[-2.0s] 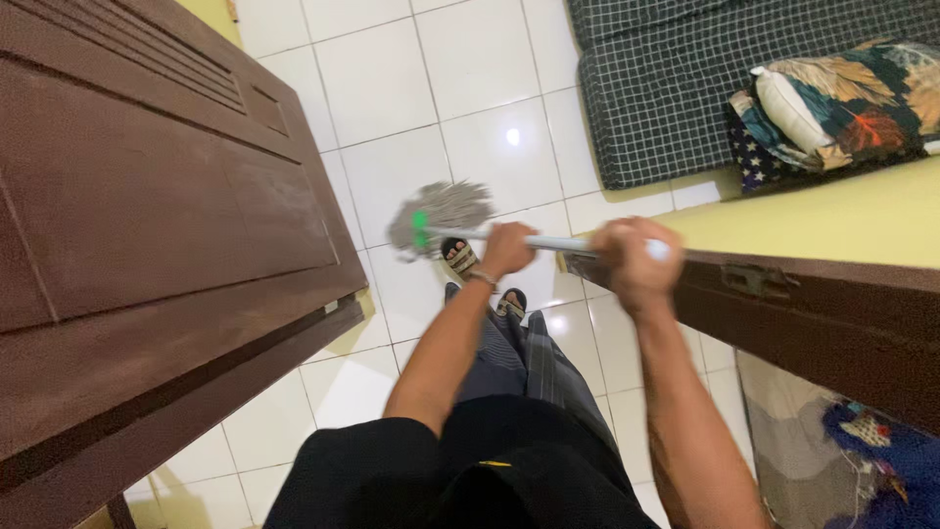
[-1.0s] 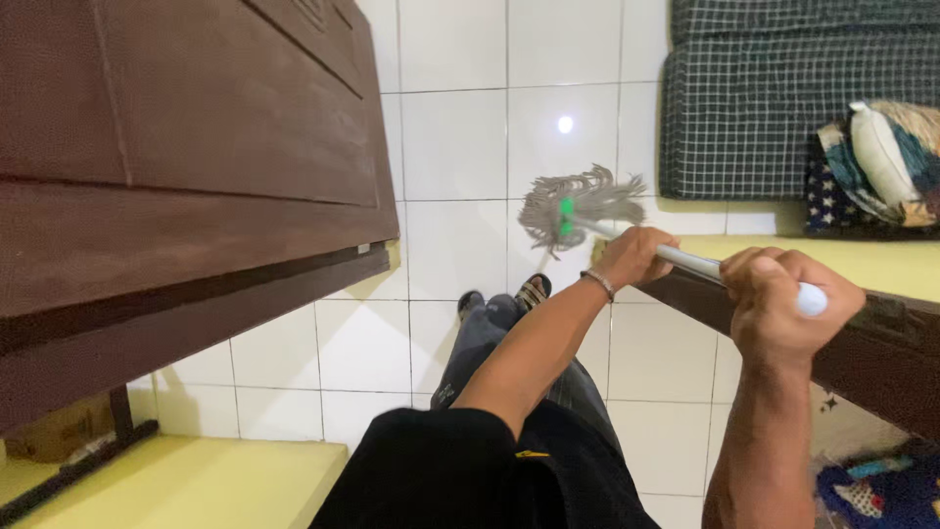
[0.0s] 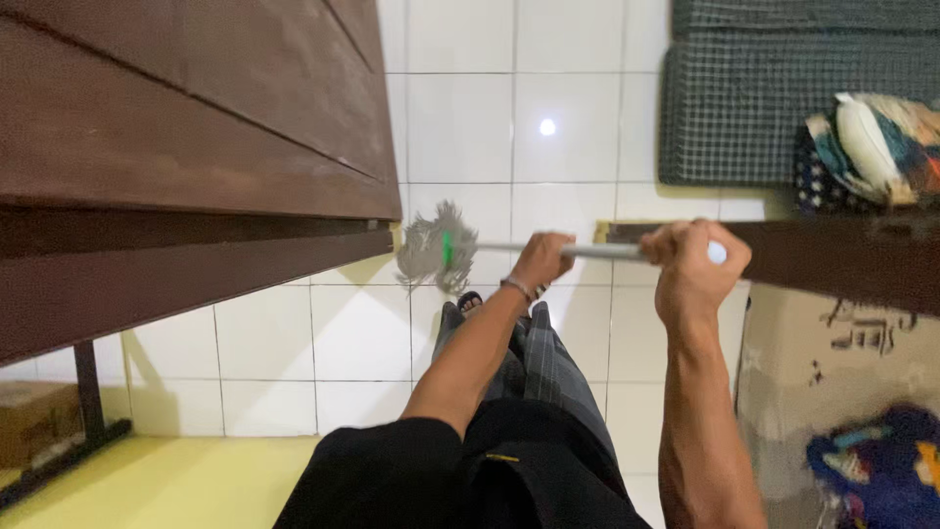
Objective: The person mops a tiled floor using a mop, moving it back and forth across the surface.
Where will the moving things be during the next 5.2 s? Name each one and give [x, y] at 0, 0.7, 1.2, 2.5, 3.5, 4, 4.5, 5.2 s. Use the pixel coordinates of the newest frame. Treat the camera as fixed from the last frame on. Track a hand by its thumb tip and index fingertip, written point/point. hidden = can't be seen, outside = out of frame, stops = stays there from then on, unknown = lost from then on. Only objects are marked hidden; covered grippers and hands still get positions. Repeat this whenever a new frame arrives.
grey string mop with green clamp: [492, 247] [478, 258] [616, 245] [481, 243] [522, 279] [436, 305] [341, 361] [421, 308]
left hand: [573, 246]/[571, 250] [552, 262]/[548, 266] [674, 269]/[657, 277] [546, 276]/[550, 273] [613, 275]/[607, 273] [532, 283]/[529, 285] [430, 320]/[427, 331] [520, 282]/[517, 296]
right hand: [688, 216]/[684, 257] [663, 254]/[642, 269] [766, 311]/[751, 344] [657, 312]/[649, 326] [644, 281]/[659, 322] [529, 300]/[554, 331] [420, 345]/[431, 367] [557, 300]/[555, 320]

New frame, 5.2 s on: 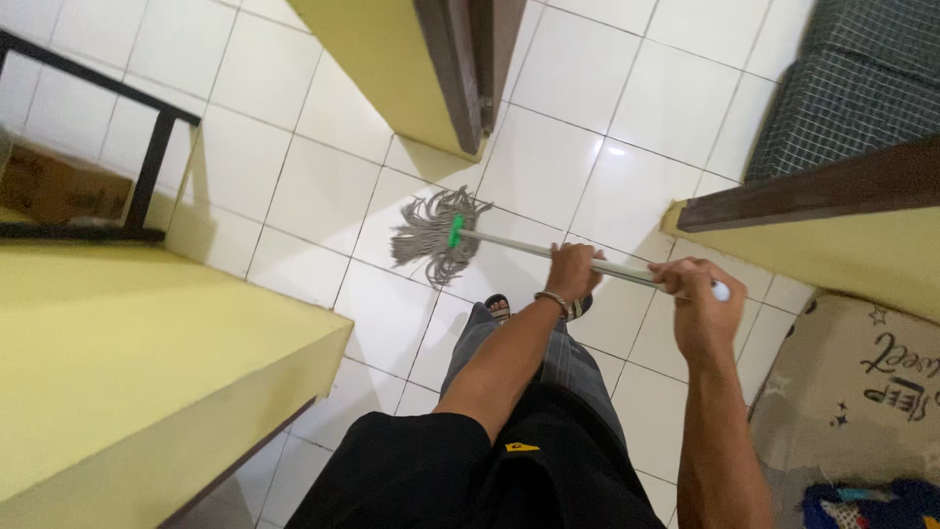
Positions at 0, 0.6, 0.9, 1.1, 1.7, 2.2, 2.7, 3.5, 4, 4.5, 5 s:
grey string mop with green clamp: [507, 242] [564, 222] [479, 240] [434, 253] [363, 298] [523, 236] [623, 218] [503, 225] [661, 238] [876, 276] [742, 246]
left hand: [600, 255]/[590, 268] [651, 246]/[645, 251] [574, 232]/[562, 249] [522, 237]/[517, 244] [451, 266]/[449, 275] [622, 239]/[609, 254] [680, 263]/[682, 257] [566, 247]/[561, 252] [726, 285]/[728, 276] [873, 328]/[863, 313] [765, 278]/[760, 279]
right hand: [679, 268]/[670, 286] [717, 257]/[724, 292] [628, 238]/[643, 268] [552, 233]/[567, 261] [475, 256]/[475, 281] [716, 232]/[710, 261] [760, 254]/[758, 289] [645, 244]/[637, 259] [911, 300]/[902, 319] outside [923, 292]/[935, 320]

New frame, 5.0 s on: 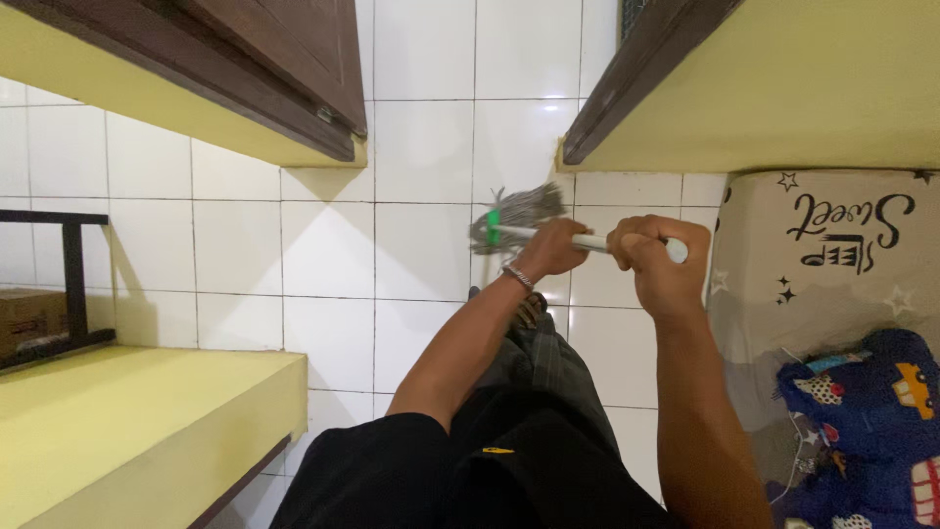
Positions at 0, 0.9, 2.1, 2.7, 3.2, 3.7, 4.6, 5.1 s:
grey string mop with green clamp: [517, 232] [504, 236] [697, 241] [825, 239] [789, 231] [854, 236] [739, 260] [831, 277]
left hand: [586, 243]/[584, 246] [607, 266]/[593, 263] [753, 277]/[745, 276] [849, 289]/[849, 282] [836, 288]/[826, 275] [850, 302]/[837, 296] [792, 299]/[785, 298] [849, 329]/[851, 325]
right hand: [629, 241]/[645, 265] [707, 268]/[692, 280] outside outside outside outside outside outside

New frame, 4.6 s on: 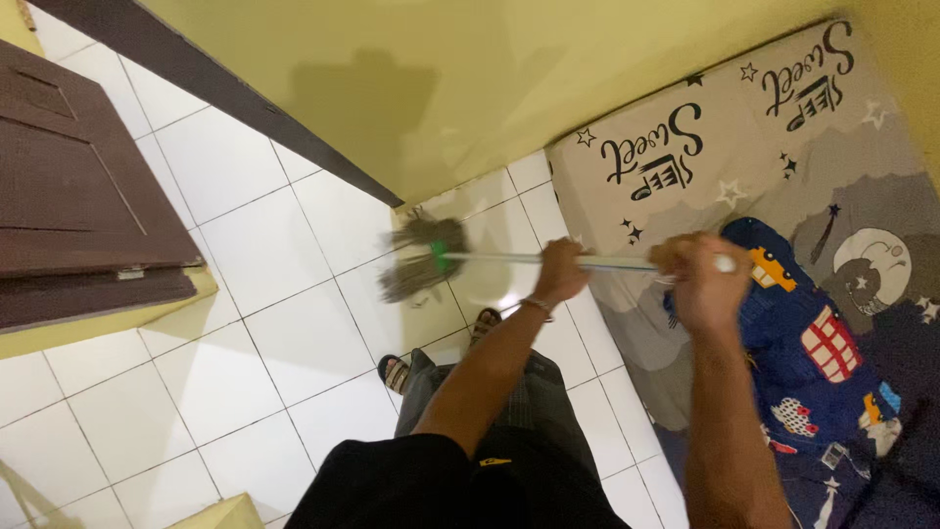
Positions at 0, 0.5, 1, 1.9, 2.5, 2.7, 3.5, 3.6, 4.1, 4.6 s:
grey string mop with green clamp: [492, 257] [549, 248] [361, 304] [502, 292] [441, 344] [437, 351] [632, 346] [603, 357] [420, 391] [446, 369]
left hand: [585, 263]/[582, 263] [622, 277]/[625, 271] [456, 292]/[459, 281] [576, 302]/[575, 302] [507, 348]/[505, 344] [521, 348]/[519, 338] [674, 360]/[676, 353] [663, 367]/[659, 362] [500, 370]/[486, 360] [534, 330]/[523, 343]
right hand: [682, 242]/[669, 264] [662, 292]/[677, 317] [480, 283]/[490, 305] [607, 337]/[600, 355] [527, 382]/[549, 400] [586, 374]/[590, 392] [738, 433]/[751, 459] [739, 436]/[752, 464] [539, 381]/[535, 397] [583, 365]/[585, 390]

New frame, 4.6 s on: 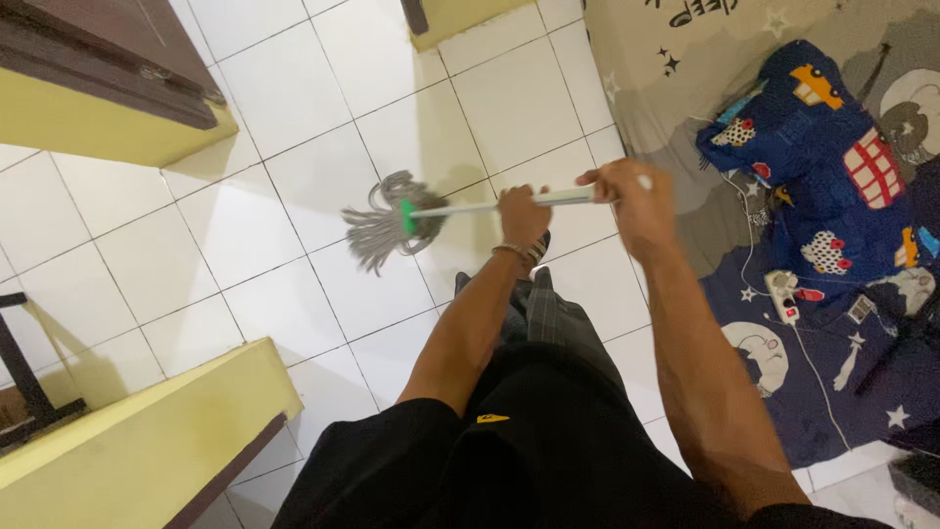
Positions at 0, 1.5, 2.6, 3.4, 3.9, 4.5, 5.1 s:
grey string mop with green clamp: [455, 210] [342, 272] [367, 257] [659, 151] [691, 193] [689, 216] [659, 142]
left hand: [546, 190]/[534, 206] [442, 252]/[437, 238] [458, 263]/[461, 252] [706, 177]/[688, 193] [743, 182]/[734, 197] [743, 215]/[736, 222] [706, 153]/[694, 164]
right hand: [605, 173]/[605, 199] [466, 231]/[458, 250] [503, 257]/[488, 268] [754, 212]/[756, 223] [834, 171]/[822, 192] [852, 176]/[841, 210] [823, 133]/[821, 131]

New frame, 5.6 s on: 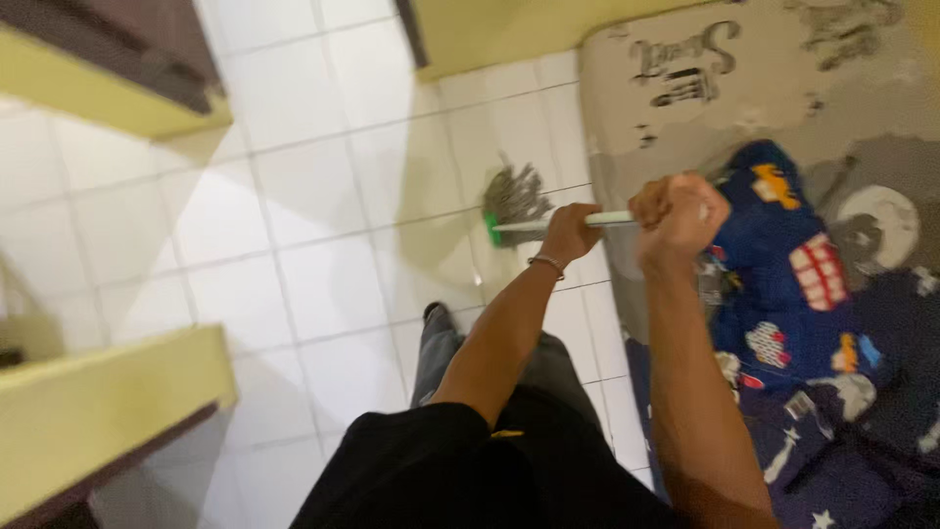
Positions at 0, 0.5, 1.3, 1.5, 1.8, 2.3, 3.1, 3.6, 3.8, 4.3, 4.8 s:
grey string mop with green clamp: [524, 226] [349, 294] [439, 223] [427, 230] [339, 270] [261, 309] [251, 318] [194, 428] [192, 395] [160, 375] [199, 407]
left hand: [601, 227]/[601, 220] [439, 273]/[441, 260] [522, 228]/[520, 237] [511, 244]/[507, 255] [445, 272]/[446, 268] [374, 291]/[368, 277] [340, 262]/[342, 262] [278, 351]/[285, 359] [274, 316]/[280, 316] [250, 306]/[250, 305] [280, 323]/[283, 319]
right hand: [678, 177]/[677, 207] [468, 260]/[455, 261] [430, 249]/[445, 255] [435, 254]/[435, 273] [440, 250]/[445, 280] [349, 273]/[349, 290] [237, 265]/[263, 287] [219, 353]/[234, 365] [194, 304]/[206, 318] [148, 296]/[158, 311] [194, 295]/[194, 306]

